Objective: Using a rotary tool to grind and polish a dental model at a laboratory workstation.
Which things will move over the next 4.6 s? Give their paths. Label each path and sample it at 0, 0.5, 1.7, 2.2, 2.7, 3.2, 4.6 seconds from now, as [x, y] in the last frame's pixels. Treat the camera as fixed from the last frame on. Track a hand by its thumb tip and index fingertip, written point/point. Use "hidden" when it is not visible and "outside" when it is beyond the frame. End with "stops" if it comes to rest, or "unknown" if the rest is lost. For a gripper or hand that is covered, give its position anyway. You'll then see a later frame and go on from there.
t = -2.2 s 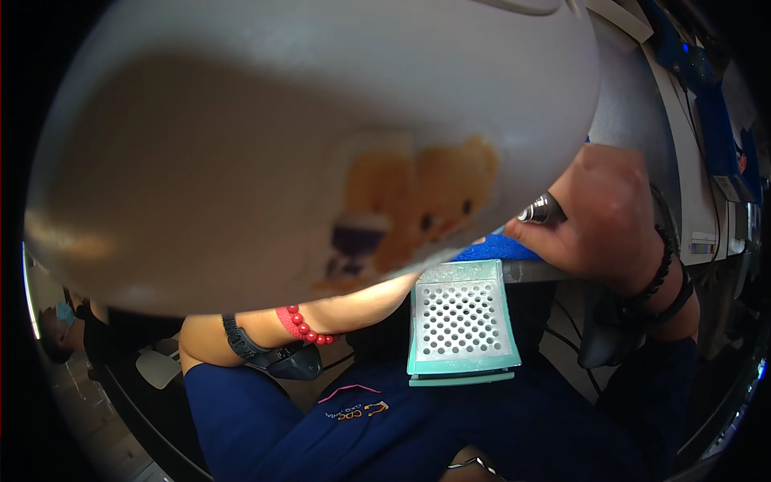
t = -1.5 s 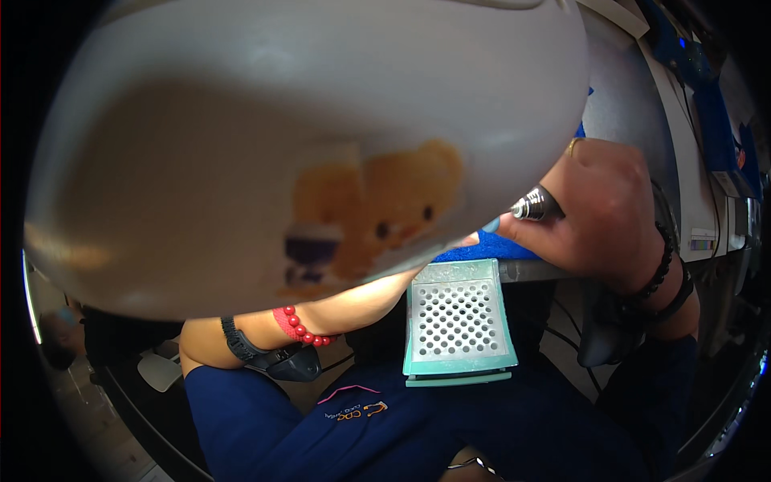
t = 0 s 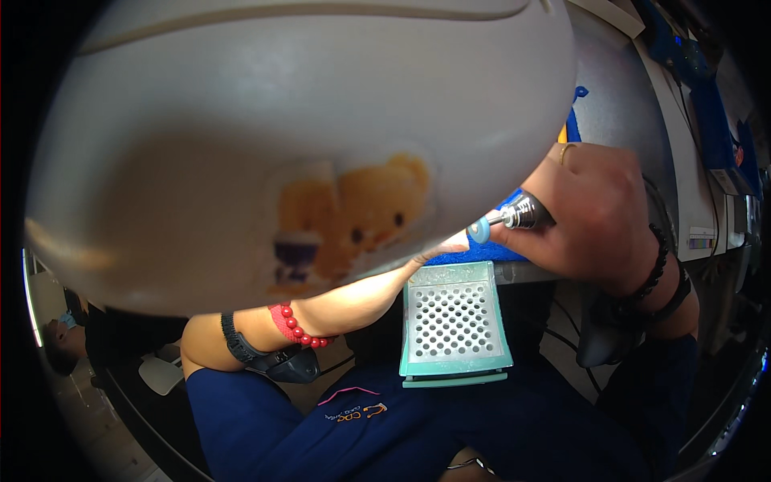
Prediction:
black and silver rotary handpiece with blue wheel: [530, 213] [550, 260] [534, 207] [534, 216] [534, 220] [531, 221] [533, 200]
left hand: [460, 243]/[460, 232] [454, 235]/[467, 215] [461, 239]/[462, 228] [461, 247]/[457, 242] [456, 251]/[456, 244] [449, 249]/[453, 245] [434, 231]/[444, 225]
right hand: [515, 228]/[521, 180] [522, 223]/[526, 196] [518, 224]/[535, 174] [523, 231]/[525, 181] [523, 238]/[523, 186] [522, 238]/[526, 197] [518, 213]/[523, 165]

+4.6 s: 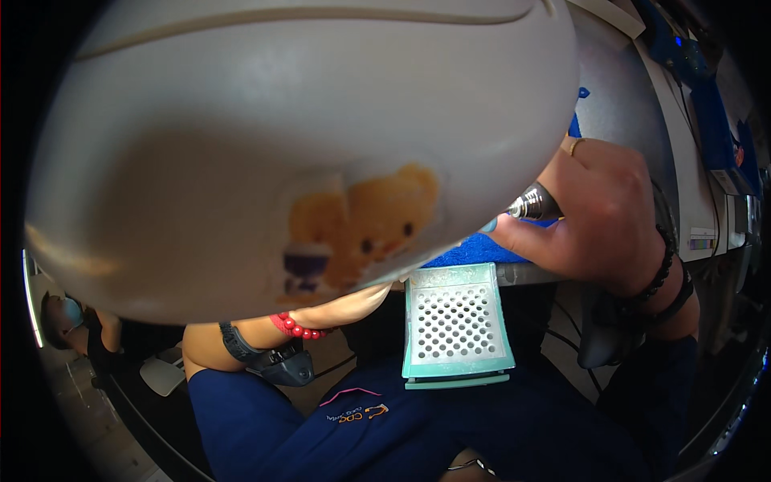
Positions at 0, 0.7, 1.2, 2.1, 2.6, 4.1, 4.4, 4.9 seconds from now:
black and silver rotary handpiece with blue wheel: [537, 204] [542, 210] [536, 216] [541, 214] [536, 219] [536, 221] [536, 218] [555, 188]
left hand: [438, 235]/[448, 228] [437, 231]/[446, 225] [442, 235]/[450, 232] [440, 242]/[446, 234] [440, 239]/[443, 228] [443, 239]/[450, 236] [442, 237]/[449, 234] [425, 235]/[432, 232]
right hand: [522, 216]/[527, 168] [524, 223]/[549, 202] [521, 229]/[553, 214] [521, 228]/[553, 219] [522, 232]/[551, 217] [521, 232]/[552, 210] [521, 236]/[552, 215] [528, 210]/[538, 170]

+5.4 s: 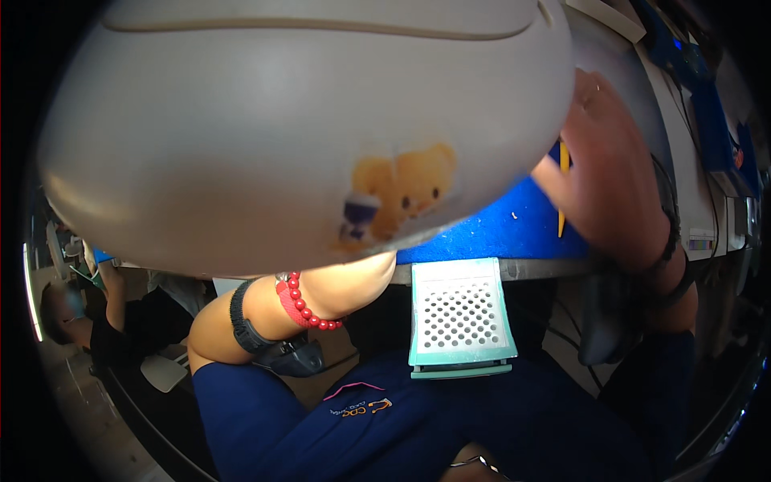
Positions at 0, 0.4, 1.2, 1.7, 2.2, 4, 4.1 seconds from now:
black and silver rotary handpiece with blue wheel: [583, 160] [603, 142] [603, 142] [603, 142] [603, 142] hidden hidden
left hand: [420, 213]/[427, 200] [430, 212]/[435, 190] [441, 228]/[449, 201] [442, 235]/[454, 210] [465, 264]/[481, 220] [428, 216]/[441, 193] [431, 216]/[443, 195]
right hand: [541, 148]/[540, 105] [493, 217]/[490, 188] [509, 204]/[491, 139] [502, 237]/[497, 174] [491, 269]/[521, 231] [558, 135]/[568, 102] [556, 136]/[569, 104]

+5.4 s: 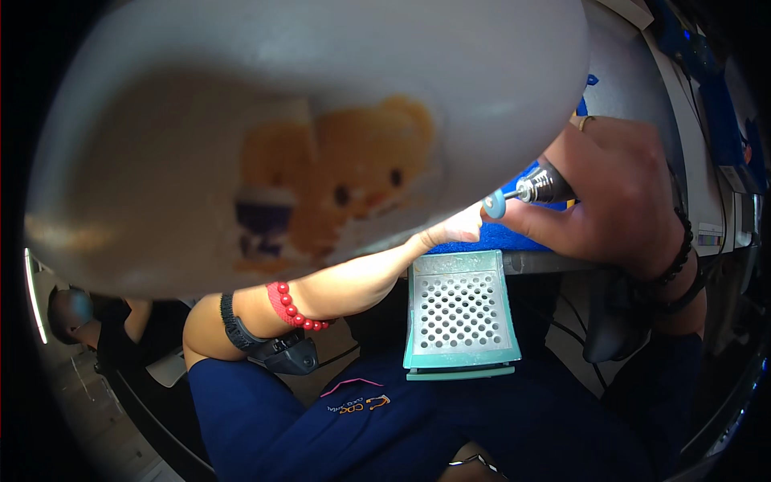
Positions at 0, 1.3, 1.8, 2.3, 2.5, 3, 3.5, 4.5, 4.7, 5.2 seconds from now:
black and silver rotary handpiece with blue wheel: [548, 184] [545, 198] [543, 201] [546, 191] [542, 198] [549, 191] [546, 200] [541, 204] [540, 205] [546, 194]
left hand: [463, 225]/[467, 211] [446, 230]/[450, 230] [451, 236]/[459, 231] [444, 227]/[455, 221] [444, 225]/[456, 216] [439, 219]/[448, 211] [431, 227]/[437, 224] [428, 233]/[435, 230] [427, 230]/[436, 228] [445, 229]/[452, 225]
right hand: [529, 201]/[539, 152] [529, 221]/[555, 192] [529, 220]/[554, 190] [533, 214]/[541, 165] [529, 216]/[542, 171] [530, 210]/[549, 170] [532, 221]/[561, 202] [528, 226]/[557, 204] [527, 227]/[556, 204] [532, 212]/[556, 189]

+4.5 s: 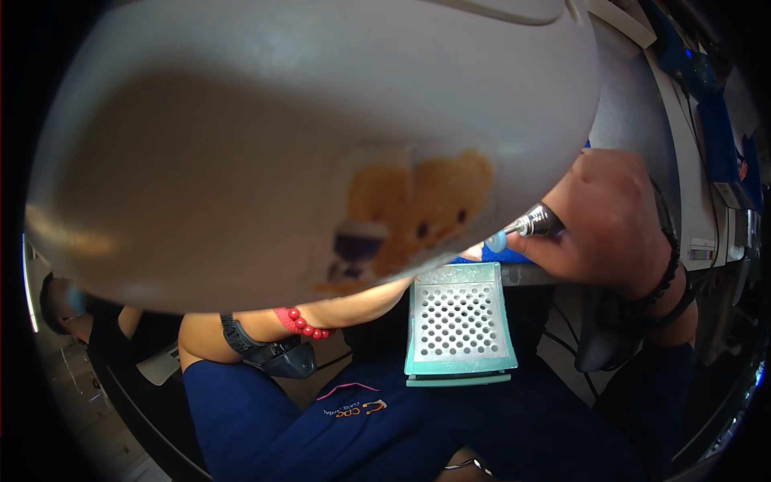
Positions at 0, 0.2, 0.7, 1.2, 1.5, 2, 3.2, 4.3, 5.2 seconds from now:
black and silver rotary handpiece with blue wheel: [542, 221] [542, 221] [547, 212] [541, 214] [539, 221] [543, 218] [543, 212] [574, 153] [617, 147]
left hand: [432, 244]/[438, 242] [430, 242]/[440, 240] [449, 241]/[456, 238] [449, 242]/[456, 240] [450, 241]/[457, 235] [436, 240]/[442, 240] [452, 236]/[458, 244] [403, 203]/[408, 196] [432, 214]/[443, 197]
right hand: [527, 240]/[556, 220] [526, 240]/[555, 221] [531, 227]/[555, 205] [529, 236]/[544, 205] [527, 237]/[542, 206] [530, 239]/[557, 222] [528, 232]/[545, 199] [546, 157]/[554, 129] [516, 206]/[499, 187]

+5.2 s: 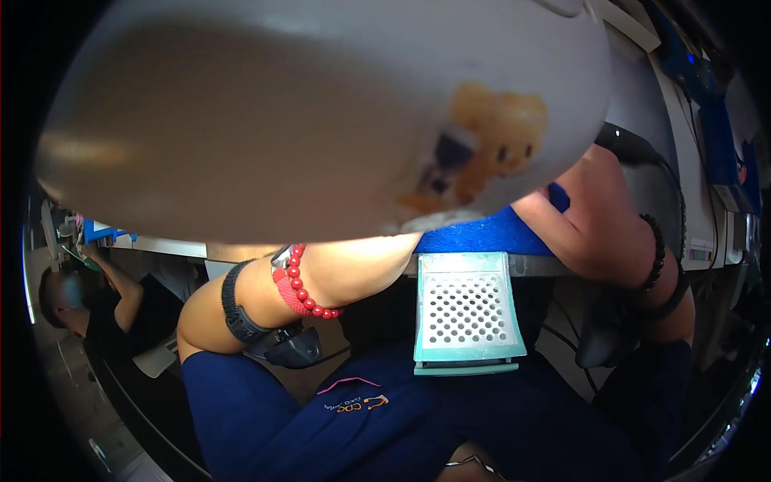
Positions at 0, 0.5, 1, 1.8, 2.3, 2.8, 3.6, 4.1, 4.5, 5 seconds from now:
left hand: [442, 202]/[453, 187] [449, 194]/[455, 168] [455, 210]/[467, 188] [457, 211]/[469, 192] [451, 229]/[476, 204] [458, 218]/[478, 207] [454, 212]/[483, 198] [456, 217]/[484, 200] [446, 217]/[465, 195] [455, 214]/[473, 192]
right hand: [526, 197]/[510, 178] [527, 205]/[523, 146] [519, 221]/[522, 165] [517, 237]/[526, 181] [509, 261]/[527, 189] [505, 261]/[526, 210] [515, 243]/[536, 226] [519, 247]/[543, 232] [528, 239]/[542, 228] [528, 234]/[537, 218]

